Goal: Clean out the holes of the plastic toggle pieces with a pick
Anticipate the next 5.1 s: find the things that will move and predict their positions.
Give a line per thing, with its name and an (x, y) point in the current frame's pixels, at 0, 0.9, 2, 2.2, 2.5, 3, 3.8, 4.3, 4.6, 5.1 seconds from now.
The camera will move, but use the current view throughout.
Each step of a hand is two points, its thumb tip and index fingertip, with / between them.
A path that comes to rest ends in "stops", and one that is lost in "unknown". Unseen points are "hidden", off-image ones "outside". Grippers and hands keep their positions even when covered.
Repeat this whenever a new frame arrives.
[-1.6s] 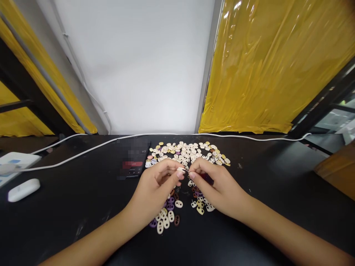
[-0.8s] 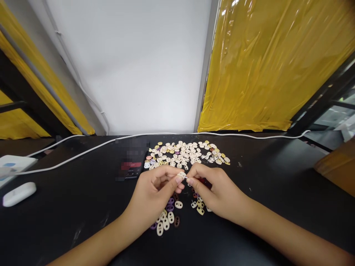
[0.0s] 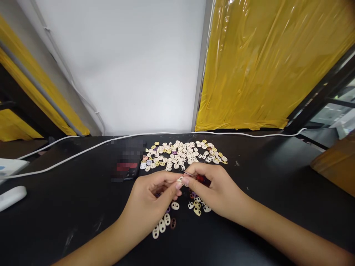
red-handled metal pick: (198, 178) (213, 162) (198, 158) (202, 158) (191, 194) (186, 170) (191, 185) (188, 180) (190, 178) (201, 172)
cream plastic toggle: (181, 180) (168, 187) hidden hidden hidden hidden hidden hidden hidden hidden
cream plastic toggle: hidden hidden hidden (192, 156) (182, 182) (174, 174) (177, 181) (175, 174) (175, 172) (176, 177)
left hand: (182, 185)/(186, 182) (164, 184)/(167, 192) (171, 191)/(175, 199) (173, 184)/(179, 174) (182, 176)/(190, 178) (179, 178)/(176, 170) (178, 183)/(184, 183) (178, 178)/(176, 171) (177, 171)/(175, 169) (180, 179)/(178, 175)
right hand: (184, 178)/(188, 188) (200, 169)/(209, 173) (193, 158)/(191, 158) (192, 157)/(192, 158) (193, 183)/(184, 187) (192, 173)/(183, 175) (190, 185)/(185, 192) (183, 180)/(179, 188) (187, 181)/(184, 183) (185, 171)/(192, 182)

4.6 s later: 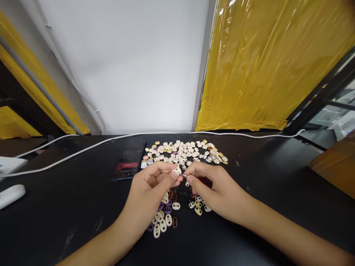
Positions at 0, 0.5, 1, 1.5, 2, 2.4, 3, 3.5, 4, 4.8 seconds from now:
red-handled metal pick: (191, 177) (203, 171) (209, 169) (197, 158) (189, 156) (187, 160) (181, 170) (188, 170) (192, 171) (188, 178)
cream plastic toggle: (177, 171) (178, 177) (166, 188) hidden hidden hidden hidden hidden hidden hidden
cream plastic toggle: hidden hidden hidden hidden hidden (187, 151) (171, 172) (172, 173) (170, 171) (172, 175)
left hand: (179, 171)/(177, 169) (182, 179)/(180, 175) (164, 185)/(165, 192) (172, 186)/(175, 195) (178, 201)/(182, 212) (174, 189)/(182, 178) (174, 172)/(174, 173) (176, 175)/(178, 168) (174, 174)/(173, 170) (173, 180)/(177, 171)
right hand: (189, 180)/(186, 183) (186, 171)/(194, 182) (200, 182)/(204, 183) (190, 155)/(186, 157) (185, 157)/(184, 159) (184, 151)/(187, 154) (183, 167)/(184, 175) (184, 171)/(182, 175) (184, 173)/(182, 176) (177, 181)/(178, 184)

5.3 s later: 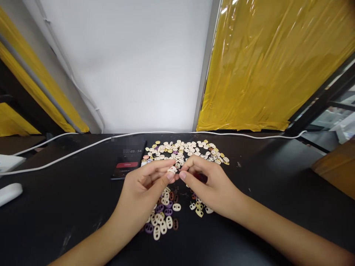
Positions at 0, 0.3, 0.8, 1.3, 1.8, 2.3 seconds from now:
red-handled metal pick: (195, 174) (197, 177) (197, 162) (203, 165) (204, 161) (212, 150)
cream plastic toggle: (172, 171) (177, 179) (167, 173) (170, 183) hidden hidden
left hand: (176, 175)/(177, 164) (182, 179)/(180, 171) (170, 172)/(174, 174) (170, 184)/(180, 189) (168, 177)/(176, 182) (169, 170)/(174, 170)
right hand: (181, 175)/(183, 178) (180, 175)/(181, 181) (185, 165)/(191, 172) (192, 171)/(194, 176) (195, 165)/(199, 171) (201, 149)/(199, 151)

